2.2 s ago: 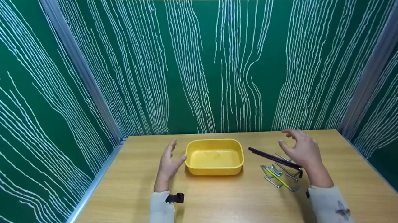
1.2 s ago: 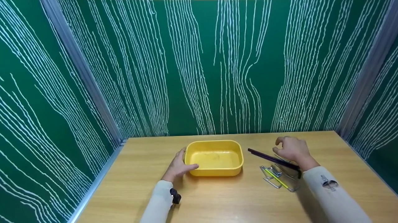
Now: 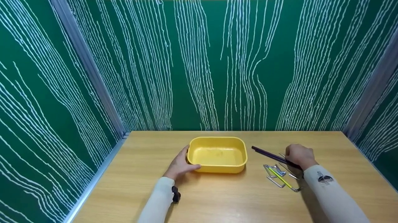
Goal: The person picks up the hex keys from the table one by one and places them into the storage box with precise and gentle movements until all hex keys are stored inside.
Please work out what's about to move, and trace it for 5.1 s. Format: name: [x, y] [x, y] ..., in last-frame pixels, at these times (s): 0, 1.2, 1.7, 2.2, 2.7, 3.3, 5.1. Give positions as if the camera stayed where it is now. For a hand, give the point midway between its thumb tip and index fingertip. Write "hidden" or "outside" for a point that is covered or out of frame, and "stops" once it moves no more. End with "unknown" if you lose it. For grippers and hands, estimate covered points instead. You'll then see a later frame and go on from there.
small silver hex key: [283, 156] [280, 149] [271, 141] [261, 136] [253, 137] [242, 139] [220, 150]
right hand: [296, 157] [291, 150] [281, 143] [271, 138] [263, 139] [252, 140] [230, 151]

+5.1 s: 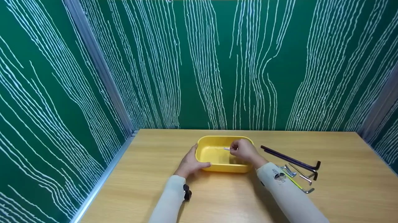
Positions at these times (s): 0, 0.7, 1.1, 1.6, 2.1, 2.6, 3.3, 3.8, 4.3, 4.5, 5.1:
small silver hex key: [229, 149] [229, 153] [230, 157] [231, 159] [232, 160] [230, 160] [234, 160] stops
right hand: [239, 151] [239, 154] [240, 156] [241, 158] [242, 159] [238, 157] [237, 151] [242, 145] [252, 141] [256, 141] [268, 139]

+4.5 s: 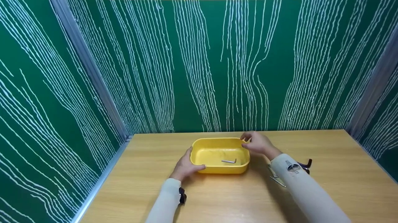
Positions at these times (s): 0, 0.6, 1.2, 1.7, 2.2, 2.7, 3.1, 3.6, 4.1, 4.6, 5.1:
long dark purple hex key: [303, 165] [303, 165] [303, 165] [303, 165] [303, 165] [275, 158] [275, 156] [275, 155] stops
right hand: [249, 141] [260, 139] [276, 143] [284, 148] [288, 154] [290, 156] [290, 155] [293, 154] [294, 156] [295, 155] [293, 152]

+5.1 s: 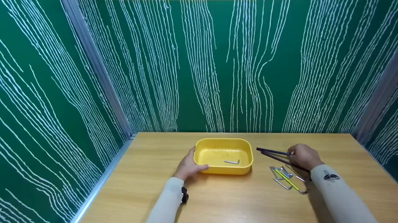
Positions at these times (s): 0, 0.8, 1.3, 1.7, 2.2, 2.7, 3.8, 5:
long dark purple hex key: [286, 154] [283, 148] [280, 145] [274, 143] [262, 143] [254, 143] [239, 145] [227, 151]
right hand: [297, 155] [293, 148] [289, 145] [284, 143] [273, 142] [265, 143] [251, 144] [239, 150]

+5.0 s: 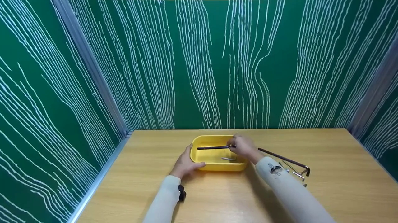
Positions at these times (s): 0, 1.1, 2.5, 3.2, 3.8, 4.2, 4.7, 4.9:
long dark purple hex key: [224, 147] [220, 153] [220, 159] stops
right hand: [236, 146] [232, 152] [234, 158] [235, 158] [234, 158] [234, 158] [233, 154] [231, 151]

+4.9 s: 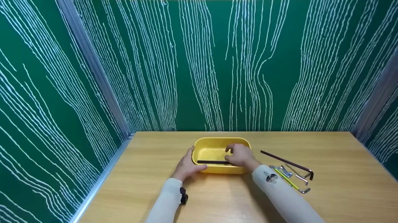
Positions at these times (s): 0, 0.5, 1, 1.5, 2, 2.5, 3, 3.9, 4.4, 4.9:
long reddish-brown hex key: [287, 161] [287, 161] [287, 161] [287, 161] [287, 161] [287, 161] [275, 156] [275, 156] [274, 154] [274, 151]
right hand: [233, 153] [232, 148] [241, 144] [258, 142] [269, 148] [280, 155] [284, 158] [285, 157] [283, 154] [283, 152]

